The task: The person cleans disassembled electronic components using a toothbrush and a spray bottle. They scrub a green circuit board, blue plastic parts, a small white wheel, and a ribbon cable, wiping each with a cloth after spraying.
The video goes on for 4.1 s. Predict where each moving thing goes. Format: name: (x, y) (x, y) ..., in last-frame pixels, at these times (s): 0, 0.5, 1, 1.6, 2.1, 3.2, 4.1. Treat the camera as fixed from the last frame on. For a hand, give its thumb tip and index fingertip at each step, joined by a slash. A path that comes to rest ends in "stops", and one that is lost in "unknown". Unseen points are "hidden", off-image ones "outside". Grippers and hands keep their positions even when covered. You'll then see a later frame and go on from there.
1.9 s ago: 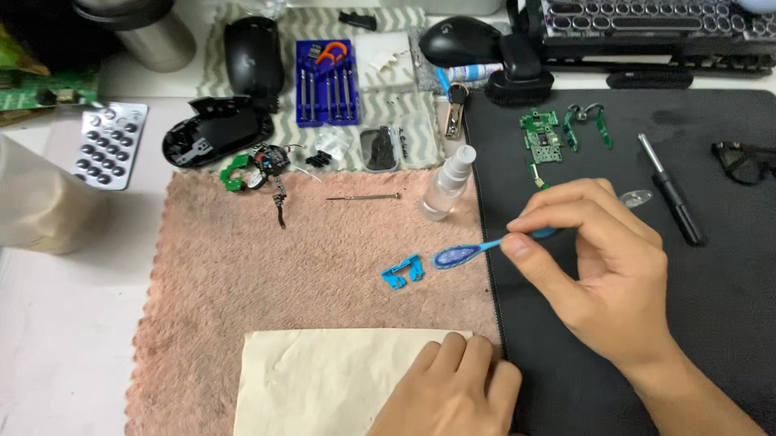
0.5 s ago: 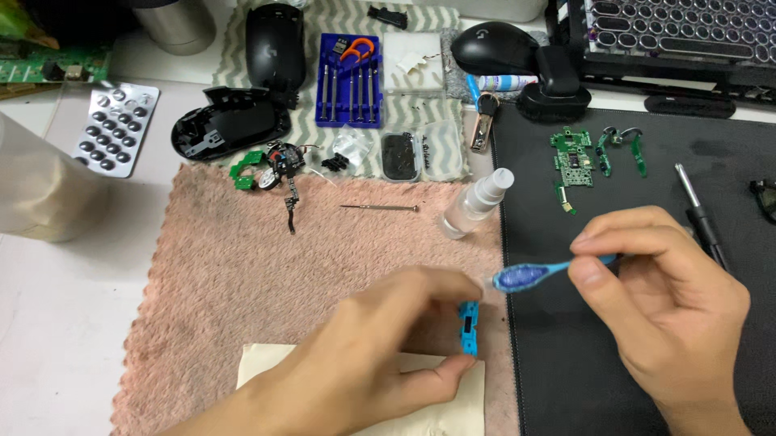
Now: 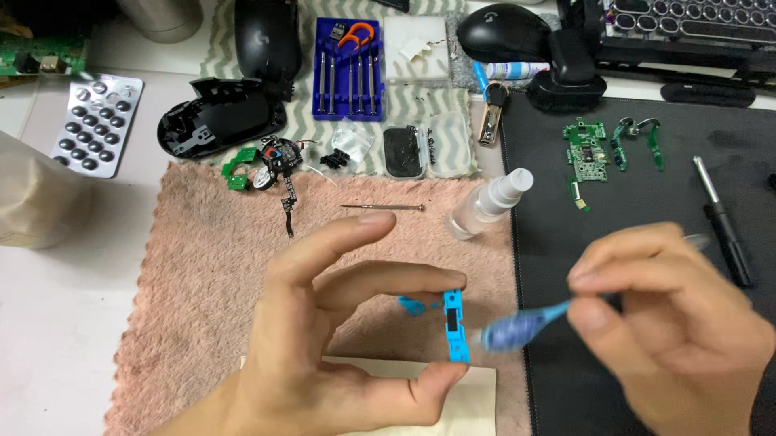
blue and gray toothbrush: (582, 302) (565, 287) (558, 295) (546, 298) (573, 270) (570, 273) (571, 266)
blue plastic bracket: (455, 325) (454, 326) (445, 319) (439, 314) (448, 323) (445, 297) (446, 288)
left hand: (465, 377)/(377, 236) (455, 381)/(406, 201) (455, 362)/(407, 227) (455, 349)/(390, 228) (447, 372)/(410, 184) (407, 288)/(434, 200) (406, 273)/(434, 198)
right hand: (571, 297)/(577, 287) (545, 282)/(566, 276) (537, 289)/(556, 286) (541, 282)/(559, 279) (560, 263)/(582, 262) (557, 266)/(569, 257) (549, 266)/(563, 260)

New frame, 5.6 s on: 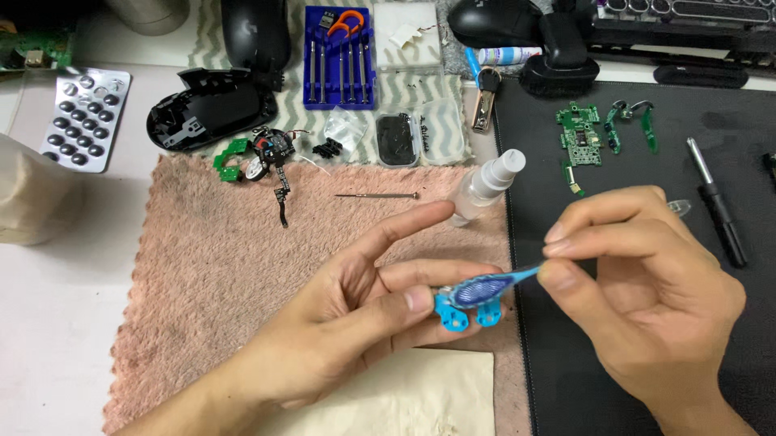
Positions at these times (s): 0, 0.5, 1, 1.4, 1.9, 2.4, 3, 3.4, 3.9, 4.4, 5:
blue and gray toothbrush: (558, 260) (583, 254) (522, 298) (549, 268) (535, 331) (634, 276) (611, 260) (558, 281) (563, 274) (562, 269) (576, 253)
blue plastic bracket: (467, 310) (434, 294) (439, 314) (452, 329) (444, 310) (557, 251) (556, 222) stops
blue plastic bracket: (417, 295) (417, 295) (417, 295) (417, 295) (417, 295) (417, 295) (417, 295) (416, 301) (437, 284) (434, 284) (425, 275)
left hand: (424, 291)/(452, 203) (434, 328)/(434, 223) (445, 368)/(422, 211) (448, 384)/(441, 199) (456, 362)/(449, 208) (467, 351)/(469, 279) (400, 337)/(449, 264) (403, 335)/(431, 285) (428, 332)/(436, 258) (436, 330)/(423, 271) (430, 317)/(412, 262)
right hand: (541, 264)/(555, 253) (581, 251)/(583, 242) (510, 291)/(523, 282) (526, 270)/(545, 268) (479, 378)/(491, 297) (576, 279)/(571, 251) (549, 279)/(553, 231) (526, 308)/(528, 282) (517, 284)/(538, 269) (525, 277)/(545, 263) (540, 254)/(559, 243)

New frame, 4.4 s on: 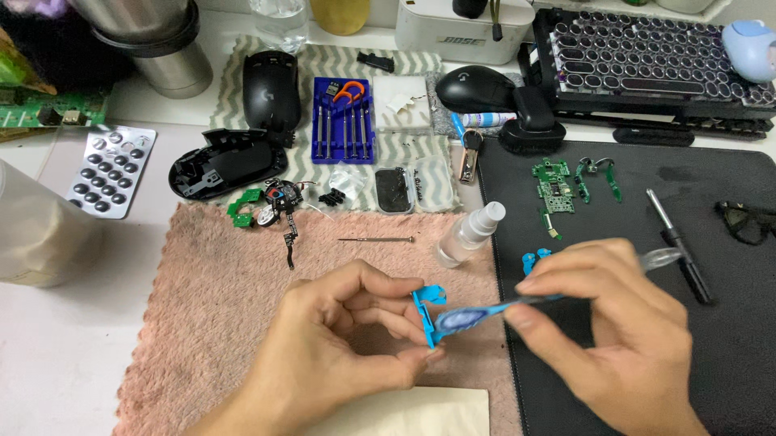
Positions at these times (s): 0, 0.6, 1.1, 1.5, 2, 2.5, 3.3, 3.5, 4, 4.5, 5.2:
blue and gray toothbrush: (540, 299) (552, 286) (558, 280) (579, 275) (581, 276) (586, 286) (537, 377) (535, 377) (591, 389) (578, 428) (538, 333)
blue plastic bracket: (429, 315) (421, 307) (420, 303) (409, 285) (398, 264) (404, 268) (423, 292) (403, 273) (361, 231) (352, 230) (456, 359)
left hand: (432, 358)/(419, 304) (426, 346)/(409, 296) (423, 346)/(408, 288) (415, 327)/(399, 265) (400, 310)/(384, 242) (407, 316)/(394, 247) (433, 341)/(406, 275) (415, 322)/(385, 261) (378, 274)/(342, 217) (371, 277)/(333, 215) (442, 405)/(452, 323)
right hand: (509, 307)/(526, 295) (521, 287)/(536, 277) (537, 286)/(546, 274) (561, 278)/(570, 263) (563, 280)/(571, 264) (534, 316)/(560, 253) (456, 358)/(448, 362) (461, 356)/(447, 369) (507, 418)/(479, 416) outside (516, 332)/(535, 325)

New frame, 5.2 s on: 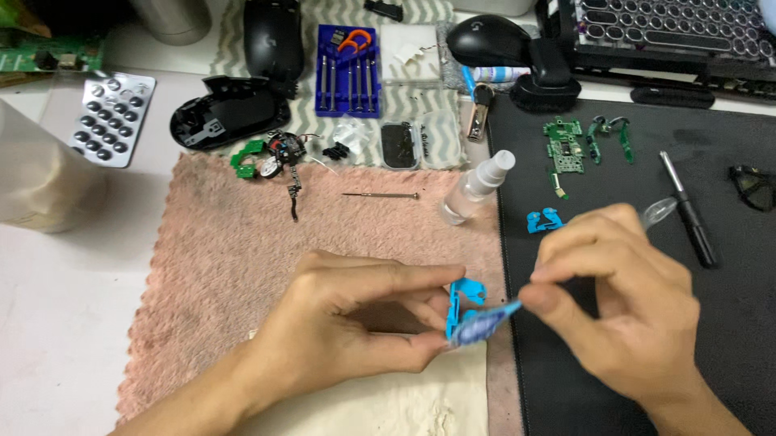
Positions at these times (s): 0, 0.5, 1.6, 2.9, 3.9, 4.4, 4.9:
blue and gray toothbrush: (546, 285) (562, 297) (563, 292) (544, 265) (524, 276) (525, 288) (564, 277)
blue plastic bracket: (463, 306) (467, 318) (458, 333) (439, 324) (436, 316) (436, 314) (425, 295)
left hand: (448, 349)/(461, 270) (445, 361)/(464, 283) (452, 389)/(441, 314) (446, 356)/(463, 303) (444, 347)/(457, 298) (445, 344)/(457, 297) (427, 319)/(436, 281)
right hand: (523, 284)/(543, 277) (524, 300)/(545, 287) (539, 298)/(545, 283) (512, 280)/(530, 272) (483, 294)/(506, 281) (475, 306)/(492, 293) (525, 295)/(519, 287)

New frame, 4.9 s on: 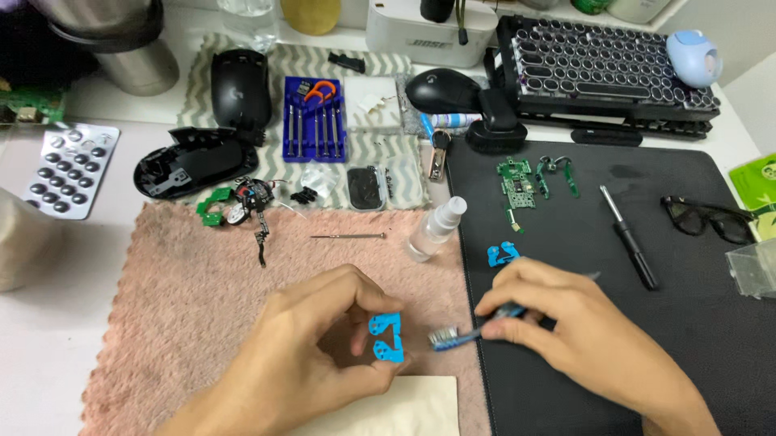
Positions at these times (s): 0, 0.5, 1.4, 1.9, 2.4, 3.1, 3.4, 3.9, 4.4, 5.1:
blue and gray toothbrush: (512, 312) (544, 368) stops
blue plastic bracket: (503, 254) (503, 254) (503, 254) (503, 254) (503, 254) (519, 283) (453, 293) (413, 348) (401, 346) (419, 345)
blue plastic bracket: (387, 337) (411, 364) (449, 345) (519, 237) (504, 241) (517, 247) (480, 286) (445, 348) (449, 329) (436, 350)
left hand: (390, 360)/(396, 323) (418, 389)/(432, 342) (420, 377)/(424, 346) (417, 357)/(409, 347) (414, 353)/(409, 348) (419, 356)/(412, 345) (437, 376)/(429, 320) (423, 377)/(425, 342) (418, 352)/(416, 333) (420, 357)/(429, 322)
right hand: (484, 328)/(479, 320) (442, 370)/(440, 329) (446, 359)/(453, 330) (525, 245)/(508, 224) (514, 255)/(494, 224) (519, 263)/(498, 238) (480, 311)/(475, 302) (455, 359)/(448, 328) (452, 344)/(448, 329) (433, 389)/(426, 338)

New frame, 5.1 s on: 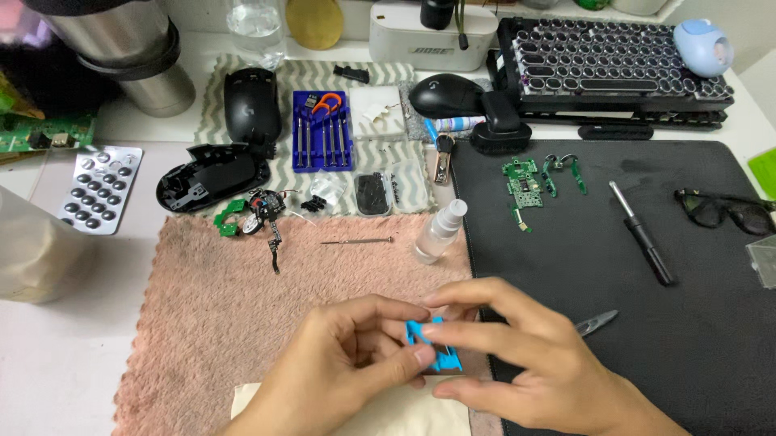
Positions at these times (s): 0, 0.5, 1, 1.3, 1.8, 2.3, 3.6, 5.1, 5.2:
blue plastic bracket: (427, 344) (571, 215) (561, 221) stops
blue plastic bracket: (443, 348) (582, 216) (570, 221) (570, 219) (564, 229) stops
small white scroll wheel: (251, 224) (251, 224) (251, 224) (243, 220) (224, 218) (337, 318) (360, 327) stops
small clear spray bottle: (439, 233) (439, 233) (439, 233) (439, 233) (439, 233) (439, 233) (461, 341) (471, 341) (485, 324)
left hand: (427, 355)/(435, 321) (422, 350)/(422, 341) (226, 245)/(236, 225) (235, 250)/(234, 206) (213, 246)/(223, 213) (315, 347)/(327, 315) (324, 349)/(313, 288) (369, 348)/(359, 321) (369, 347)/(357, 320)
right hand: (440, 385)/(430, 336) (564, 230)/(567, 208) (563, 220)/(569, 198) (546, 228)/(549, 212) (534, 231)/(539, 214) (426, 283)/(466, 191) (446, 343)/(413, 318) (441, 344)/(425, 312) (448, 328)/(449, 283)

